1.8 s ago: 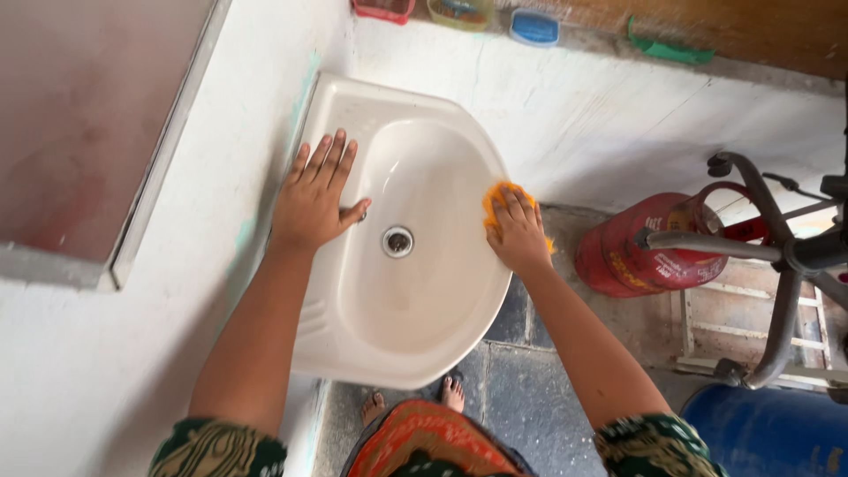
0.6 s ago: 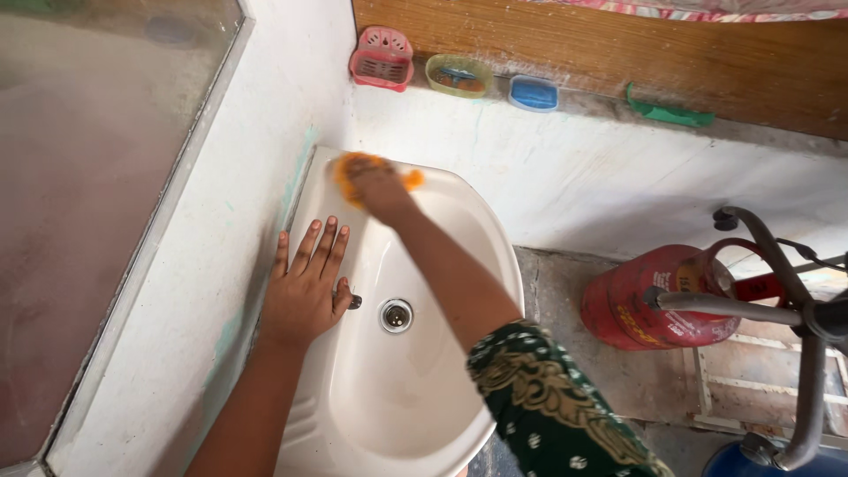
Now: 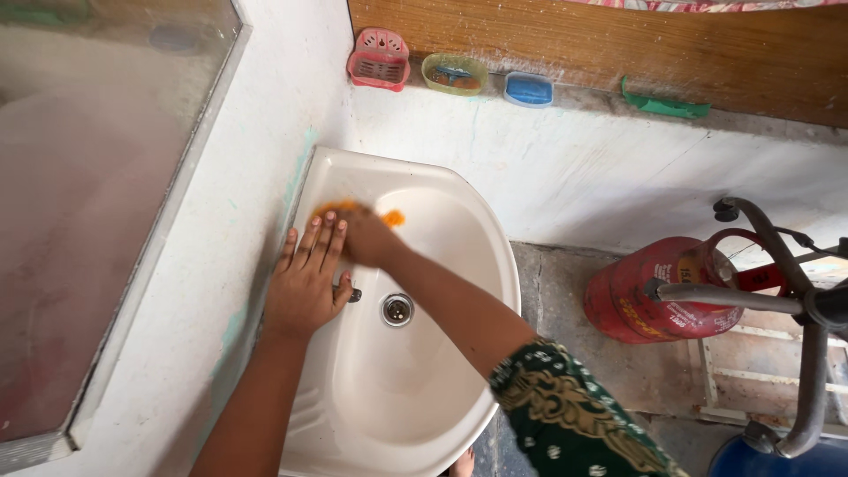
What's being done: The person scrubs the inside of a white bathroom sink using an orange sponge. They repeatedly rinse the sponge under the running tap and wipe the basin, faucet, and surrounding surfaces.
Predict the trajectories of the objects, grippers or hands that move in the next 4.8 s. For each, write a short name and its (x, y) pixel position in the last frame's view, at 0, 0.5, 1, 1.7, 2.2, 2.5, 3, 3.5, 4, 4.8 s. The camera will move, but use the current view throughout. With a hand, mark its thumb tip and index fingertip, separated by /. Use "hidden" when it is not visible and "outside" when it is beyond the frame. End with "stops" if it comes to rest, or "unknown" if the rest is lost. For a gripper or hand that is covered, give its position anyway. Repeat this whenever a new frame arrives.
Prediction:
orange scrubbing cloth: (347, 217) (359, 185) (479, 200) (515, 299) (493, 379) (491, 374) (476, 390) (467, 416) (492, 363) (390, 359)
left hand: (345, 271)/(341, 222) (346, 271)/(338, 223) (350, 269)/(343, 219) (362, 274)/(350, 221) (364, 272)/(350, 221) (389, 330)/(367, 281) (399, 422)/(383, 371) (393, 422)/(377, 375) (383, 423)/(370, 374) (359, 418)/(346, 371)
right hand: (336, 245)/(330, 225) (349, 201)/(341, 176) (472, 211)/(465, 190) (500, 306)/(503, 280) (473, 389)/(471, 357) (471, 388)/(471, 360) (460, 405)/(457, 379) (452, 426)/(446, 397) (452, 376)/(466, 370) (408, 372)/(394, 357)

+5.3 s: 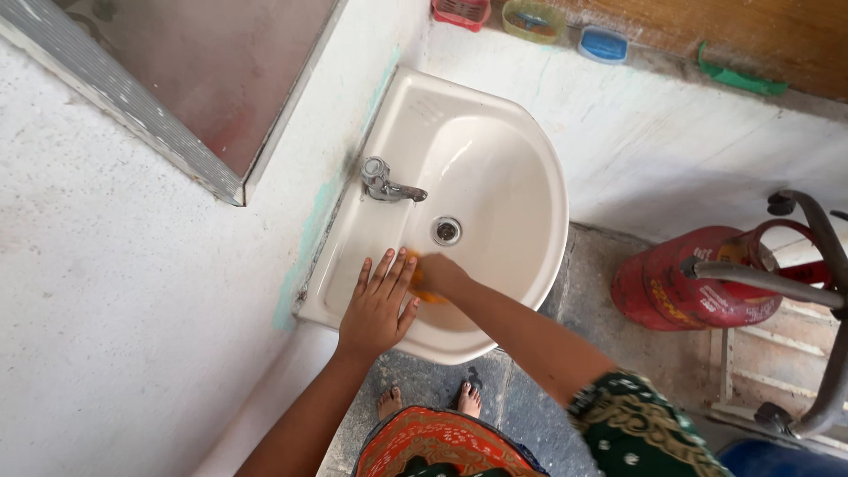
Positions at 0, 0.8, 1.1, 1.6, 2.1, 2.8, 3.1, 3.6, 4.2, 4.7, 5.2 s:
orange scrubbing cloth: (421, 276) (454, 288) (504, 224) (443, 180) (501, 250) (539, 271) (518, 303) (506, 303) (491, 305) (509, 303) (516, 283)
left hand: (414, 299)/(411, 257) (418, 299)/(403, 255) (417, 298)/(401, 254) (413, 301)/(397, 254) (414, 300)/(396, 255) (421, 302)/(404, 255) (421, 302)/(406, 255) (424, 301)/(408, 251) (432, 315)/(416, 256) (444, 314)/(429, 255) (463, 316)/(445, 261)
right hand: (416, 285)/(421, 272) (460, 303)/(449, 290) (501, 241)/(492, 228) (451, 194)/(439, 174) (498, 256)/(488, 241) (534, 287)/(540, 265) (511, 320)/(519, 299) (498, 316)/(508, 304) (483, 320)/(495, 312) (502, 311)/(507, 302) (512, 297)/(522, 286)

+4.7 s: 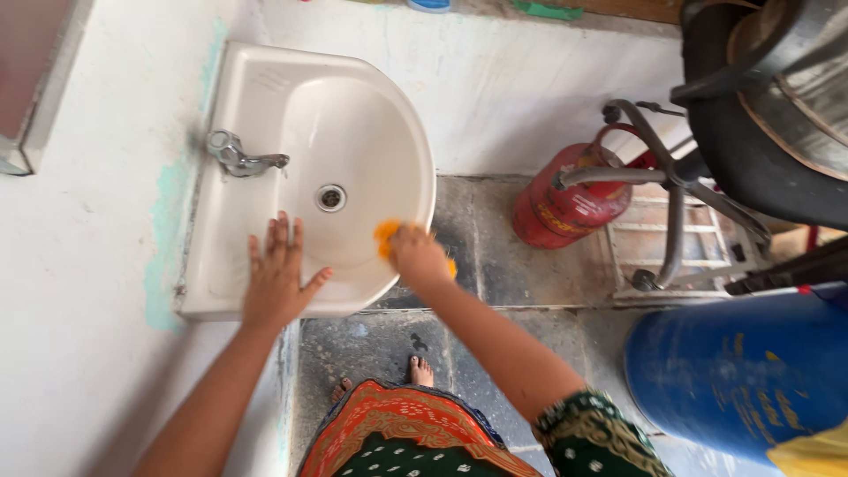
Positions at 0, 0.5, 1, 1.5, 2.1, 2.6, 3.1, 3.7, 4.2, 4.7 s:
orange scrubbing cloth: (401, 244) (399, 222) (397, 226) (404, 220) (413, 168) (377, 76) (251, 90) (262, 146) (366, 75) (413, 177)
left hand: (331, 269)/(296, 217) (351, 266)/(316, 219) (342, 251)/(297, 213) (343, 251)/(298, 214) (338, 264)/(288, 224) (323, 258)/(279, 228) (319, 265)/(281, 237) (323, 267)/(281, 235) (320, 260)/(274, 230) (311, 260)/(268, 229)
right hand: (397, 253)/(400, 244) (399, 236)/(406, 223) (403, 236)/(402, 223) (409, 236)/(408, 221) (419, 185)/(415, 166) (374, 90)/(363, 75) (258, 102)/(229, 87) (282, 150)/(251, 155) (368, 86)/(347, 76) (424, 187)/(395, 179)

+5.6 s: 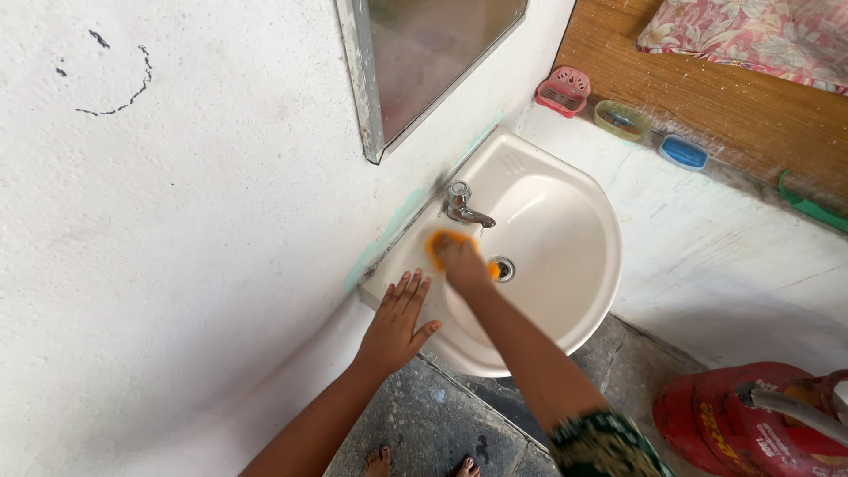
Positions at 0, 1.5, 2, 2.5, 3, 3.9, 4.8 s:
orange scrubbing cloth: (450, 250) (453, 252) (441, 326) (540, 361) (564, 356) (597, 335) (617, 300)
left hand: (438, 322)/(426, 277) (432, 309)/(433, 267) (427, 305)/(428, 259) (470, 310)/(472, 265) (474, 309)/(468, 265) (473, 305)/(465, 262) (469, 311)/(461, 268)
right hand: (452, 263)/(442, 246) (452, 266)/(438, 247) (446, 343)/(420, 322) (535, 388)/(513, 358) (544, 367)/(541, 343) (573, 346)/(581, 327) (601, 309)/(601, 294)

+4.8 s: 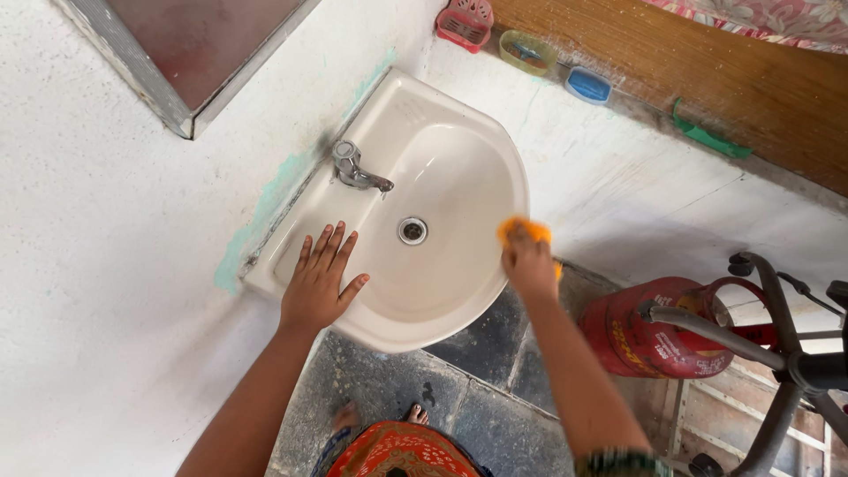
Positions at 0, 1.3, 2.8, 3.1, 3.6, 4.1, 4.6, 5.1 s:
orange scrubbing cloth: (525, 238) (505, 258) (511, 258) (500, 274) (480, 302) (484, 273) (460, 280) (475, 246)
left hand: (367, 277)/(352, 232) (385, 187)/(361, 137) (396, 157)/(400, 113) (396, 155)/(400, 108) (399, 158)/(399, 109) (400, 158)/(399, 113) (399, 155)/(398, 109) (392, 152)/(392, 117)
right hand: (510, 250)/(510, 234) (484, 270)/(490, 253) (488, 271)/(490, 257) (483, 295)/(482, 289) (453, 316)/(456, 293) (467, 281)/(462, 263) (451, 291)/(458, 288) (468, 262)/(470, 253)

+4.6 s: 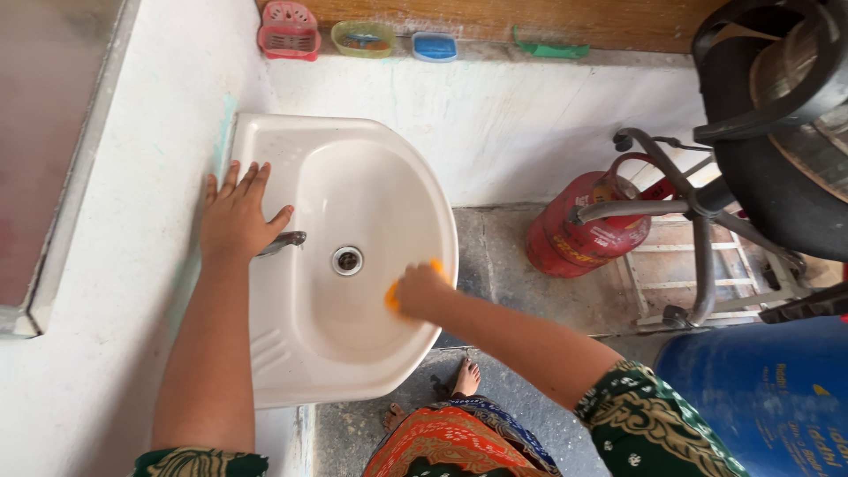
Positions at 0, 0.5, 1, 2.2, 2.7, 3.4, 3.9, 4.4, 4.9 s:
orange scrubbing cloth: (411, 290) (408, 249) (394, 194) (420, 204) (435, 273) (444, 240) (430, 180) (350, 139) (282, 177)
left hand: (288, 208)/(262, 164) (280, 209)/(260, 174) (276, 211)/(259, 177) (281, 212)/(268, 181) (280, 214)/(266, 185) (279, 216)/(264, 173) (281, 211)/(256, 167) (280, 204)/(255, 166) (292, 201)/(249, 151)
right hand: (408, 304)/(412, 298) (409, 267)/(407, 258) (396, 210)/(390, 198) (422, 220)/(418, 212) (430, 291)/(420, 279) (439, 260)/(443, 228) (428, 202)/(418, 172) (361, 156)/(343, 135) (271, 199)/(257, 185)

